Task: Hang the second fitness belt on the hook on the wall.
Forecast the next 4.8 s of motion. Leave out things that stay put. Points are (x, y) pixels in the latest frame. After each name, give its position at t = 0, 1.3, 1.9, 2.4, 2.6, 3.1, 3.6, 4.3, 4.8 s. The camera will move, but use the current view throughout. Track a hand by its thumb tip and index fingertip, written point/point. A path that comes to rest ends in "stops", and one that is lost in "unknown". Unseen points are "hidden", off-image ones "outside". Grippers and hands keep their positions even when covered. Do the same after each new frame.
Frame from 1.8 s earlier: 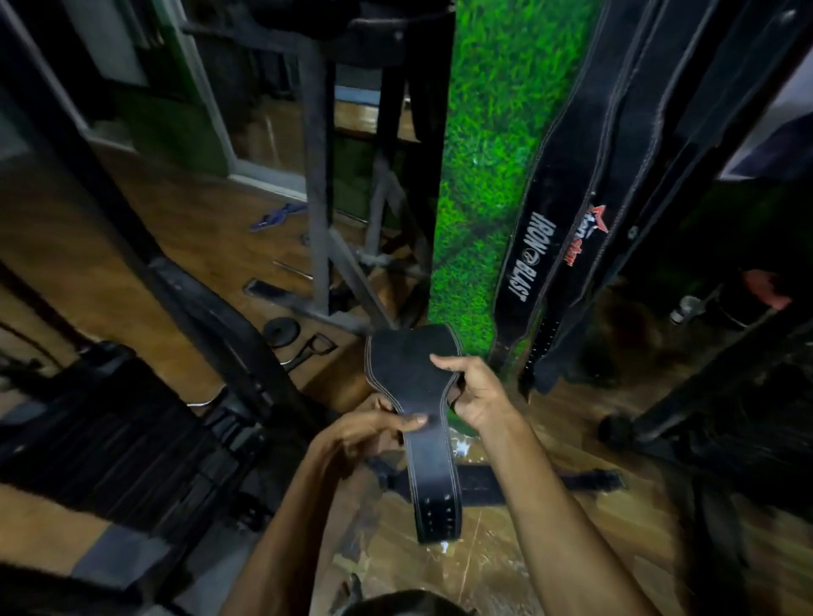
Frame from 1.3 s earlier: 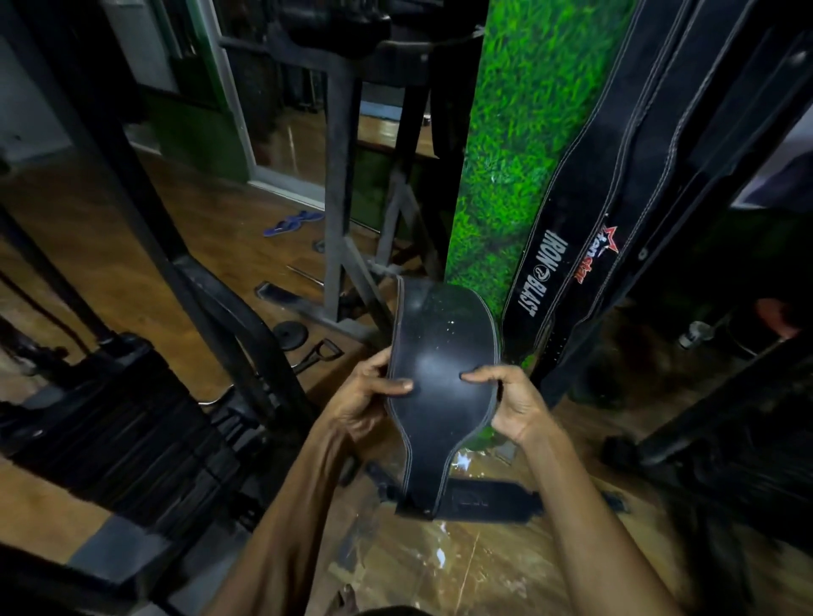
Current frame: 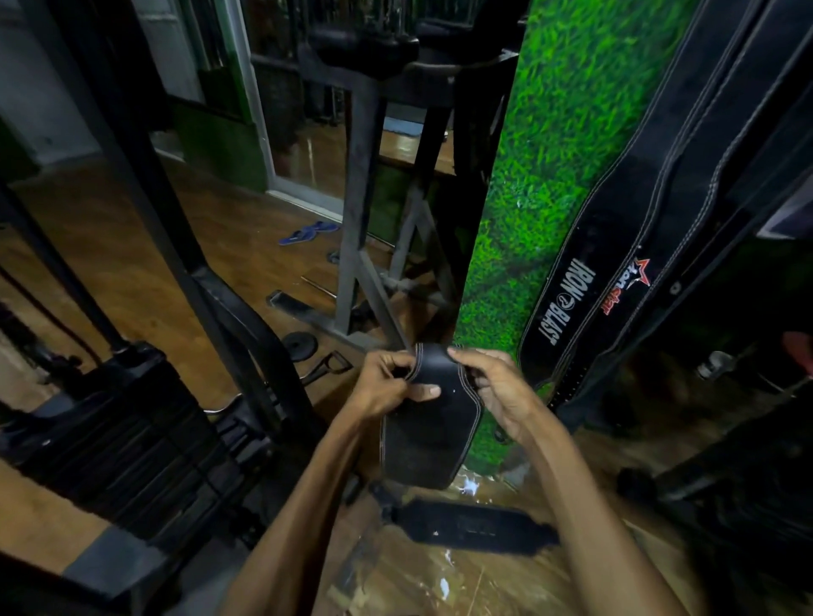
black leather fitness belt: (428, 432) (403, 459) (396, 444) (391, 448) (393, 449) (386, 442) (367, 422) (446, 319) (551, 189)
left hand: (432, 392)/(431, 373) (410, 322)/(416, 322) (423, 323)/(425, 331) (427, 313)/(430, 317) (427, 312)/(428, 316) (424, 302)/(409, 325) (366, 255)/(367, 236) (519, 29)/(520, 40) outside
right hand: (445, 357)/(438, 359) (442, 318)/(438, 309) (479, 185)/(437, 213) (476, 167)/(431, 207) (458, 155)/(417, 202) (461, 192)/(443, 227) (454, 155)/(433, 181) (583, 22)/(553, 65) outside

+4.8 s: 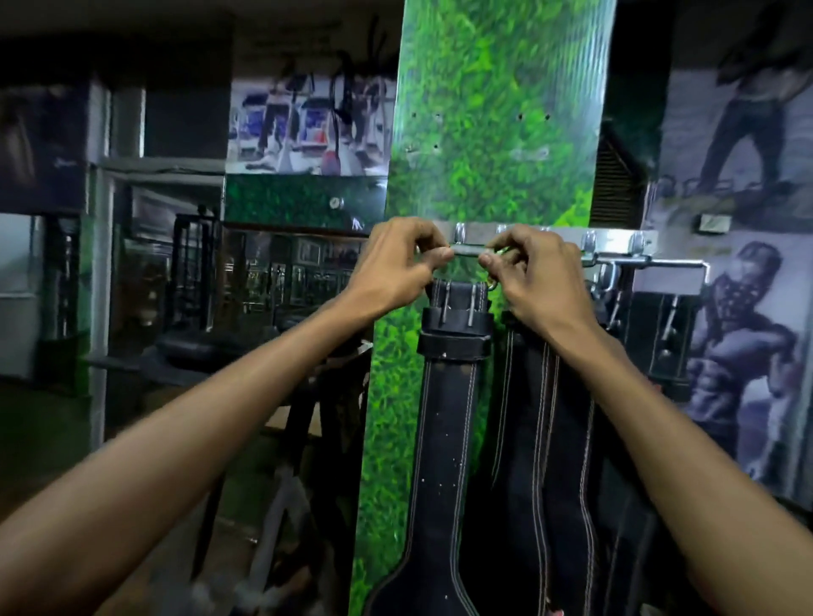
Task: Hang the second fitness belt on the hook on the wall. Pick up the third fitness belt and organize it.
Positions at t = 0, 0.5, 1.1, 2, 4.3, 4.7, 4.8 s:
black leather fitness belt: (429, 559) (434, 507) (421, 553) outside stops
left hand: (448, 251)/(443, 258) (445, 244)/(440, 247) (424, 277)/(416, 253) outside unknown
right hand: (481, 253)/(486, 251) (471, 248)/(484, 243) (480, 276)/(485, 261) outside unknown

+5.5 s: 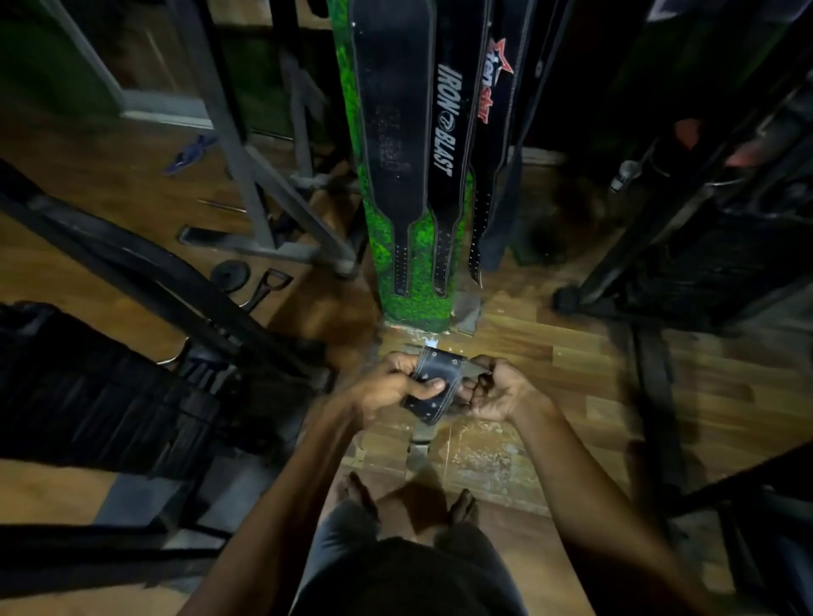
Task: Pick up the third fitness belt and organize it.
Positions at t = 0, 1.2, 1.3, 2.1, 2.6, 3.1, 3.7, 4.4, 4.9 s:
black leather fitness belt with white mark: (433, 385) (228, 284) (221, 282) (192, 308) (170, 296) (143, 333) (148, 329) (69, 345) (7, 262)
left hand: (441, 395)/(453, 380) (263, 258)/(267, 246) (269, 279)/(273, 261) (234, 226)/(262, 251) (257, 274)/(259, 257) (210, 214)/(215, 205) (232, 248)/(226, 232) (205, 223)/(196, 210) (198, 157)/(195, 150)
right hand: (468, 365)/(455, 370) (294, 287)/(310, 273) (291, 254)/(295, 249) (273, 301)/(276, 285) (267, 216)/(257, 226) (240, 222)/(244, 222) (270, 158)/(243, 145) (193, 22)/(141, 109) (169, 12)/(166, 23)

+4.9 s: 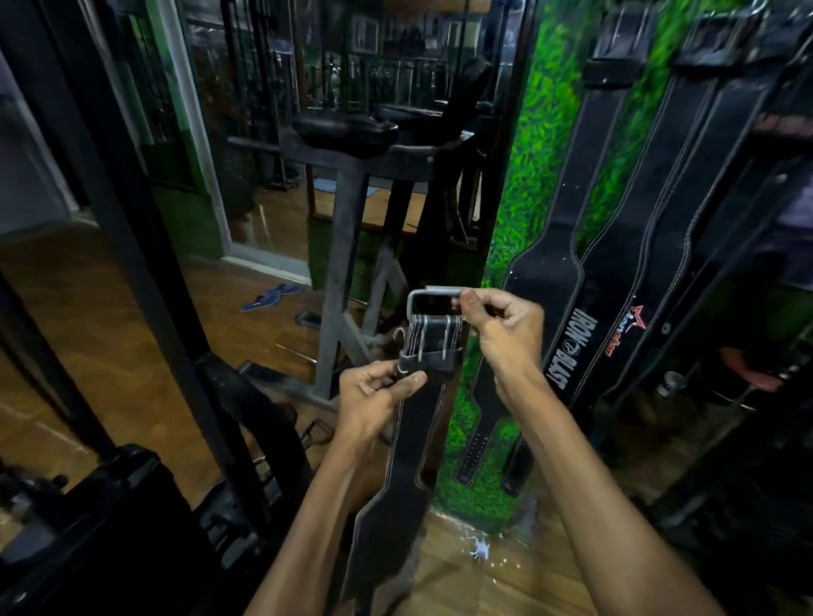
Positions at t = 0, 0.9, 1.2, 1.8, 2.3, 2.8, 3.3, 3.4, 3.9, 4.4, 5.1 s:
black leather fitness belt with white mark: (387, 533) (513, 223) (509, 228) (510, 289) (511, 328) (505, 407) (518, 433) (515, 431) (527, 447) (578, 499) (564, 504)
left hand: (422, 380)/(417, 372) (580, 32)/(560, 60) (560, 71)/(543, 88) (542, 131)/(535, 139) (510, 274)/(506, 281) (506, 336)/(499, 322) (511, 414)/(505, 399) (506, 422)/(501, 407) (508, 542)/(494, 516) outside outside
right hand: (461, 293)/(456, 299) outside outside (536, 171)/(547, 175) (527, 277)/(534, 265) (529, 340)/(538, 330) (515, 466)/(526, 456) (513, 504)/(524, 491) (515, 611)/(528, 588) outside outside

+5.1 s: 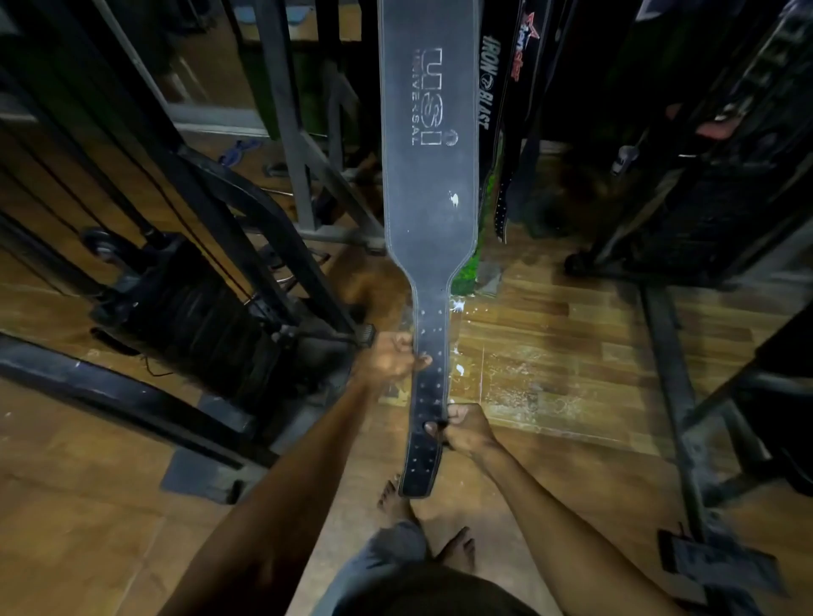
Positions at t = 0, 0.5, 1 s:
black leather fitness belt with white mark: (431, 114) (423, 121) (422, 133)
left hand: (430, 363)/(429, 349) (417, 432)/(414, 416) (412, 471)/(406, 467)
right hand: (425, 438)/(426, 429) (425, 498)/(424, 492) (416, 462)/(420, 468)

